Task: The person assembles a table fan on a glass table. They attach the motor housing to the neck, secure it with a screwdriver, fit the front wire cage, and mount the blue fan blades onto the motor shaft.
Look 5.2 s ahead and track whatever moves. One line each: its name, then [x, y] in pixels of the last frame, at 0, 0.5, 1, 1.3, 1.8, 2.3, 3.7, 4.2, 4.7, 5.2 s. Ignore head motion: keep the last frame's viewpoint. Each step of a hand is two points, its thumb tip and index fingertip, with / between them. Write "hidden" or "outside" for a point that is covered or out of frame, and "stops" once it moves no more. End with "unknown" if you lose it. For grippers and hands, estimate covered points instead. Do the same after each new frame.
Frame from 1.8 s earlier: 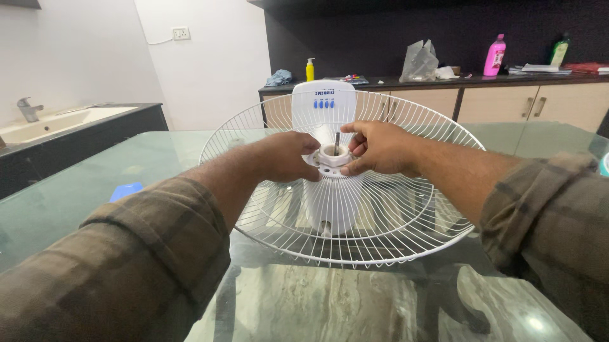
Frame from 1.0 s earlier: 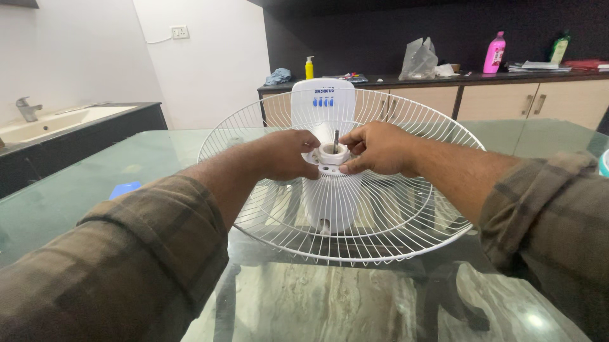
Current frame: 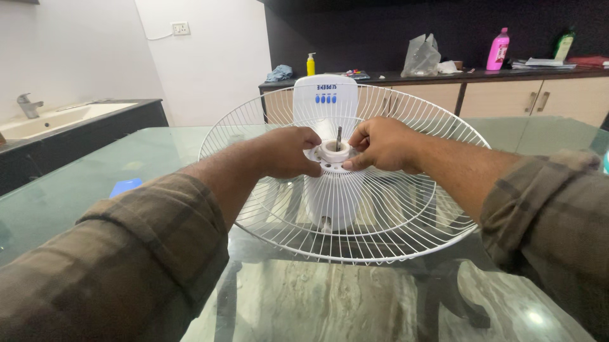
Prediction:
left hand: [318, 176]/[312, 143] [333, 166]/[306, 157] [320, 162]/[308, 145] [323, 166]/[306, 148] [325, 162]/[307, 154] [343, 167]/[302, 155] [343, 164]/[309, 157] [329, 166]/[312, 155] [330, 165]/[311, 149] [325, 165]/[311, 152]
right hand: [347, 167]/[352, 150] [340, 166]/[337, 142] [343, 170]/[343, 150] [344, 169]/[347, 148] [346, 169]/[349, 158] [344, 167]/[340, 143] [344, 169]/[341, 143] [347, 170]/[345, 152] stops

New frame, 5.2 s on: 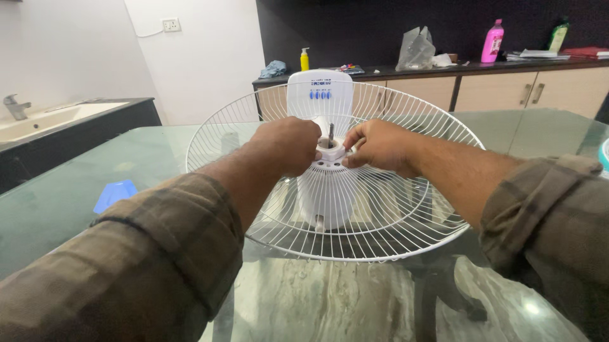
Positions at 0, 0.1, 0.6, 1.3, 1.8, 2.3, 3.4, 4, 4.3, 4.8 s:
white table fan with wire cage: [327, 181] [325, 180] [327, 180] [328, 181] [323, 174] [321, 172] [327, 147] [316, 150] [324, 149] [315, 148]
white plastic lock nut: [329, 149] [326, 147] [328, 146] [329, 150] [314, 132] stops
green-handled screwdriver: hidden hidden hidden hidden hidden [162, 203] [275, 270] [245, 269] [232, 268] [211, 268]
left hand: [319, 162]/[305, 149] [330, 164]/[299, 154] [340, 158]/[303, 155] [326, 163]/[314, 138] [279, 128]/[266, 112] [204, 136]/[206, 164] [271, 200]/[255, 187] [215, 193]/[200, 187] [239, 191]/[216, 195] [216, 205]/[203, 188]
right hand: [343, 165]/[340, 149] [337, 161]/[343, 133] [339, 163]/[334, 142] [345, 164]/[341, 145] [368, 130]/[367, 118] [438, 124]/[425, 133] [414, 198]/[412, 196] [414, 178]/[419, 173] [420, 186]/[418, 175] [409, 193]/[410, 182]

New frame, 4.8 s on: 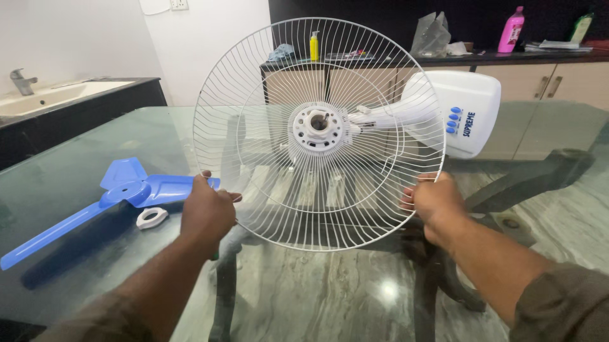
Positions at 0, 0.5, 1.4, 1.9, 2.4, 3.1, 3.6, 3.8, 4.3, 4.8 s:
white table fan with wire cage: [324, 139] [325, 138] [341, 135] [355, 135] [351, 145] stops
green-handled screwdriver: [215, 255] [219, 250] [225, 242] [249, 257] [278, 237] [275, 214] stops
blue three-blade fan propeller: [127, 192] [127, 192] [127, 192] [127, 192] [127, 192] [127, 192] [122, 197] [121, 193] [136, 132] [309, 97]
left hand: [221, 192]/[209, 175] [244, 218]/[204, 199] [242, 190]/[224, 174] [272, 199]/[241, 176] [269, 206]/[235, 191] [209, 207]/[201, 202] [118, 240]/[91, 249] [114, 234]/[75, 236] [152, 191]/[107, 190] [296, 171]/[255, 140]
right hand: [418, 189]/[420, 177] [423, 157]/[419, 166] [427, 179]/[421, 178] [444, 173]/[443, 176] [419, 178]/[463, 145] [301, 258]/[299, 243] [302, 258]/[297, 224] [303, 257]/[298, 225] [303, 237]/[310, 207] [416, 119]/[426, 111]

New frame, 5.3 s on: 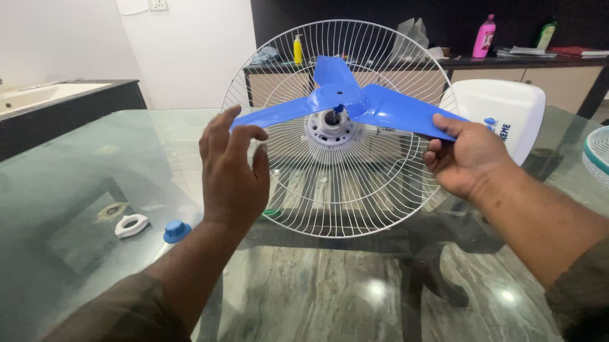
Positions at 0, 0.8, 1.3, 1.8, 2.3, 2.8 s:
blue three-blade fan propeller: [339, 95] [336, 98] [333, 105] [332, 115] stops
left hand: [262, 150]/[262, 134] [250, 150]/[264, 138] [251, 165]/[264, 154] [251, 177]/[262, 158] [265, 190]/[263, 160] [243, 187]/[198, 167]
right hand: [437, 114]/[432, 122] [421, 126]/[429, 119] [410, 136]/[421, 109] [396, 173]/[375, 136] [384, 178]/[380, 137] [566, 138]/outside

